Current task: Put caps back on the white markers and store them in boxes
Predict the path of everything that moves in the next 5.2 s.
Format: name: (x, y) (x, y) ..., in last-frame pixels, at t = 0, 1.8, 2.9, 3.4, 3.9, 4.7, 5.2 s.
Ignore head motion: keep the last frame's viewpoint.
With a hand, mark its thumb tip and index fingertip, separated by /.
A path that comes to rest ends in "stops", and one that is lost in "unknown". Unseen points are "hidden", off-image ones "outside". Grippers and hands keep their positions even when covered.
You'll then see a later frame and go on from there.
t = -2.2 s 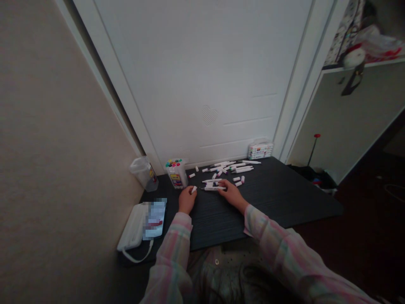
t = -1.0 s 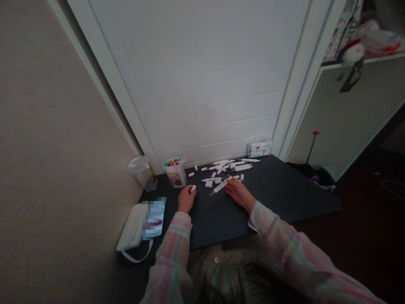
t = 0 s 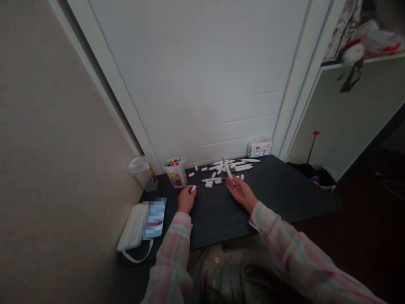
white cap with yellow end: (193, 188) (183, 188) (197, 182) stops
white dual-tip marker: (228, 171) (214, 190) (210, 177) (211, 174) stops
white dual-tip marker: (244, 168) (244, 168) (244, 168) (244, 168) (242, 167) (240, 165) (219, 149)
white dual-tip marker: (243, 165) (243, 165) (243, 165) (243, 165) (242, 164) (240, 161) (221, 143)
left hand: (196, 188)/(194, 185) (185, 183)/(181, 180) (199, 180)/(197, 181) (197, 180)/(195, 183) (197, 179)/(195, 182) stops
right hand: (234, 175)/(230, 173) (220, 193)/(220, 187) (218, 189)/(213, 187) (219, 189)/(214, 187) (232, 169)/(228, 169) (238, 165)/(236, 166) (217, 149)/(212, 147)

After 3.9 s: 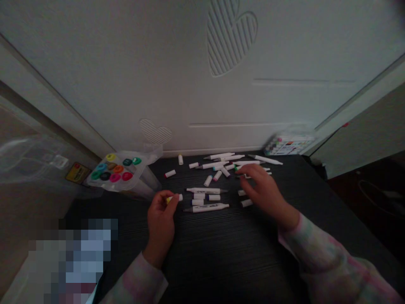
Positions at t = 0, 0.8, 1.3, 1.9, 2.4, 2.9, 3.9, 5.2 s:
white dual-tip marker: (256, 175) (255, 173) (257, 186) (256, 196) (248, 180) (251, 154) (228, 179) (234, 189)
white dual-tip marker: (257, 170) (258, 170) (283, 182) (289, 188) (263, 179) (255, 155) hidden hidden
right hand: (241, 180)/(233, 177) (252, 174)/(246, 173) (255, 191)/(232, 176) (259, 206)/(237, 192) (250, 162)/(249, 153) (248, 160)/(240, 159) (232, 181)/(223, 182) (236, 172)/(237, 170)

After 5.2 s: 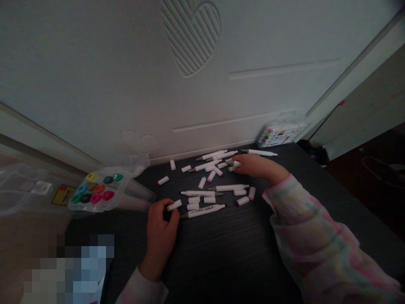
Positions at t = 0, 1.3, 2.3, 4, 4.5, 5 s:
white dual-tip marker: hidden (278, 199) (238, 146) (257, 173) hidden hidden
white cap with green end: (233, 167) (229, 213) (184, 163) (233, 199) hidden hidden
left hand: (174, 208)/(173, 204) (203, 243)/(194, 192) (182, 155)/(184, 156) (259, 193)/(253, 190) unknown
right hand: (230, 170)/(231, 167) (238, 246)/(224, 219) (244, 114)/(235, 137) (311, 94)/(300, 124) (284, 128)/(292, 170) (262, 127)/(276, 164)

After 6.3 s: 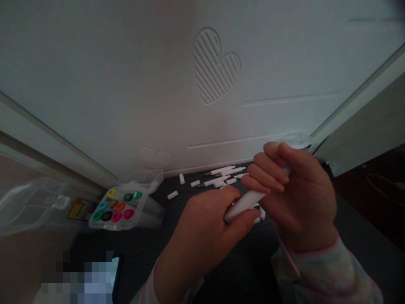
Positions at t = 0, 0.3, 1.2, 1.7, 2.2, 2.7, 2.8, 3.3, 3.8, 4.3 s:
white dual-tip marker: (261, 191) (254, 174) (231, 170) (224, 179) (220, 177) (206, 178) (210, 178) (204, 183) (201, 182) (192, 180)
white cap with green end: (233, 212) (234, 214) (239, 219) (248, 206) (241, 196) (223, 193) (227, 193) (221, 197) (220, 194) (212, 189)
left hand: (257, 212)/(241, 215) (242, 195)/(241, 216) (244, 196)/(241, 197) (226, 179)/(235, 184) (219, 177)/(232, 182) (207, 178)/(214, 173) (210, 179)/(216, 175) (204, 172)/(211, 177) (204, 171)/(209, 178) (194, 169)/(202, 180)
right hand: (278, 145)/(292, 168) (277, 148)/(267, 150) (236, 170)/(235, 159) (232, 178)/(229, 175) (230, 177)/(225, 176) (221, 206)/(218, 189) (223, 200)/(220, 189) (219, 207)/(212, 195) (218, 206)/(208, 191) (220, 201)/(212, 188)

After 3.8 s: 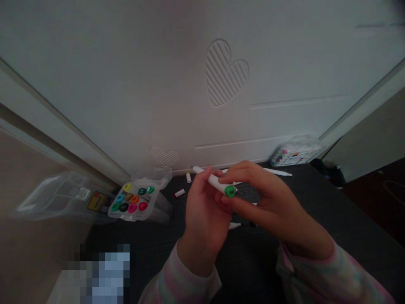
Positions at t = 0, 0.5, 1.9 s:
white dual-tip marker: (210, 178) (203, 176) (202, 178)
white cap with green end: (228, 190) (221, 185) (214, 194)
left hand: (212, 169)/(217, 175) (204, 166)/(211, 176) (203, 168)/(209, 173)

